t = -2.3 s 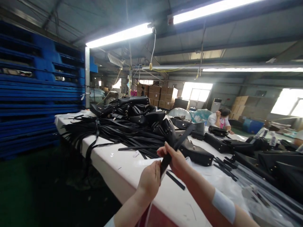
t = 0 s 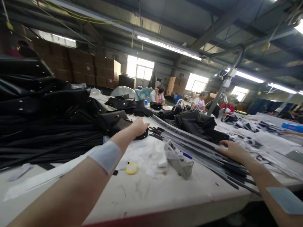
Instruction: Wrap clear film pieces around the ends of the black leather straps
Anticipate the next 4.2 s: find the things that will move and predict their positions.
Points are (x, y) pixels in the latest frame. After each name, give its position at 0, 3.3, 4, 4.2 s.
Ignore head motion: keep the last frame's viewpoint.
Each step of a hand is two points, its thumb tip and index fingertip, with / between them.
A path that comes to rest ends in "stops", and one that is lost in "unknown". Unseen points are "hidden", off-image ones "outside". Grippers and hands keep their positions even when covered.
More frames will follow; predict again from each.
right hand: (216, 147)/(219, 146) outside outside outside

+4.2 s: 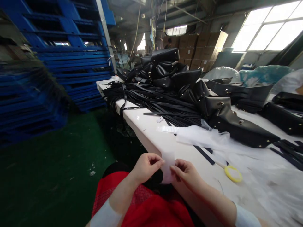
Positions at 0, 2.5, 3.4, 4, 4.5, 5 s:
clear film piece: (167, 167) (164, 147) (160, 170) (164, 169) (144, 159) (137, 162)
left hand: (165, 161)/(164, 166) (163, 145)/(165, 144) (161, 163)/(163, 155) (170, 166)/(169, 166) (151, 160)/(148, 161) (142, 165)/(141, 163)
right hand: (171, 166)/(175, 173) (167, 198)/(165, 197) (166, 177)/(163, 162) (167, 168)/(166, 173) (166, 128)/(166, 128) (167, 114)/(165, 115)

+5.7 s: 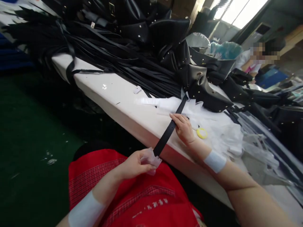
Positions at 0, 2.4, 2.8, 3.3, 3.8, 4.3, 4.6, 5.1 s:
clear film piece: (151, 160) (169, 174) (168, 176) (168, 177) (165, 171) (160, 173) (159, 172) (160, 168)
pair of black leather straps: (170, 129) (181, 132) (178, 133) (178, 133) (177, 129) (174, 129) stops
cloth-wrapped metal thread snips: hidden (267, 135) (245, 138) (198, 151) (190, 151) (181, 162) (178, 159) (188, 150)
left hand: (157, 170)/(157, 162) (174, 179)/(167, 186) (171, 180)/(167, 187) (172, 181)/(169, 188) (172, 179)/(166, 178) (168, 178)/(162, 182) (168, 177)/(160, 180) (169, 175)/(159, 178)
right hand: (176, 122)/(168, 115) (276, 125)/(263, 130) (258, 144)/(249, 143) (206, 160)/(202, 150) (194, 155)/(193, 162) (182, 162)/(180, 156) (181, 160)/(176, 163) (188, 152)/(179, 150)

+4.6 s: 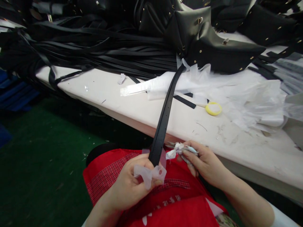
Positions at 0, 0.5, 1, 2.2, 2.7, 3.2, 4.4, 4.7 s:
clear film piece: (151, 173) (150, 169) (150, 168) (151, 169) (150, 168) stops
cloth-wrapped metal thread snips: (180, 149) (189, 138) (184, 141) (185, 131) (183, 139) (180, 140) (178, 133) (174, 140)
left hand: (162, 178)/(153, 183) (160, 179)/(152, 180) (162, 178)/(153, 179) (161, 175)/(154, 181) (161, 175)/(152, 182) (159, 174)/(150, 180) (157, 170)/(150, 174) (158, 171)/(151, 176)
right hand: (182, 151)/(178, 155) (189, 142)/(179, 140) (182, 145)/(177, 140) (178, 136)/(176, 134) (176, 147)/(176, 148) (174, 147)/(175, 149) (175, 138)/(178, 146) (171, 146)/(177, 153)

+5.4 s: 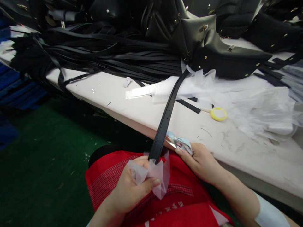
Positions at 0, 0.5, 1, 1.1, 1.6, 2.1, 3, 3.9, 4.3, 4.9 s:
clear film piece: (153, 173) (154, 174) (154, 174) (153, 174) (154, 174) (154, 174) (153, 175) (151, 177) (145, 177) (140, 176)
pair of black leather straps: (167, 115) (167, 116) (167, 116) (167, 116) (168, 117) (167, 116) (167, 118) (166, 113) (160, 112) (158, 112)
cloth-wrapped metal thread snips: (178, 144) (175, 146) (181, 139) (180, 139) (179, 137) (191, 128) (178, 136) (175, 127) (168, 124) (167, 124)
left hand: (162, 179)/(155, 179) (162, 181)/(155, 178) (163, 179)/(151, 183) (164, 180)/(149, 185) (165, 181)/(153, 187) (163, 181)/(151, 186) (161, 183)/(149, 186) (146, 181)/(147, 172) (136, 174)/(140, 176) (134, 170)/(137, 174)
right hand: (176, 150)/(181, 158) (172, 151)/(175, 157) (177, 145)/(182, 151) (177, 145)/(181, 151) (176, 142)/(180, 148) (185, 133)/(187, 142) (176, 142)/(182, 151) (174, 134)/(178, 136) (168, 132)/(174, 134) (166, 130)/(169, 132)

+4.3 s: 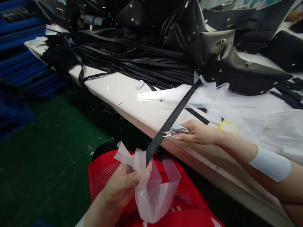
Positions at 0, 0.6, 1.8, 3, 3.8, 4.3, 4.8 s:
clear film piece: (151, 182) (145, 180) (149, 184) (149, 188) (143, 173) hidden hidden
pair of black leather straps: (171, 120) (169, 119) (172, 127) (172, 127) (177, 127) hidden hidden
cloth-wrapped metal thread snips: (176, 132) (174, 131) (182, 160) (182, 167) (207, 155) outside outside
left hand: (144, 177)/(144, 180) (141, 173)/(142, 177) (156, 197)/(154, 186) (159, 196)/(147, 196) (152, 176)/(156, 178) unknown
right hand: (175, 140)/(180, 142) (173, 137)/(175, 139) (177, 170)/(181, 172) (176, 177)/(181, 180) (204, 163)/(205, 164) outside outside

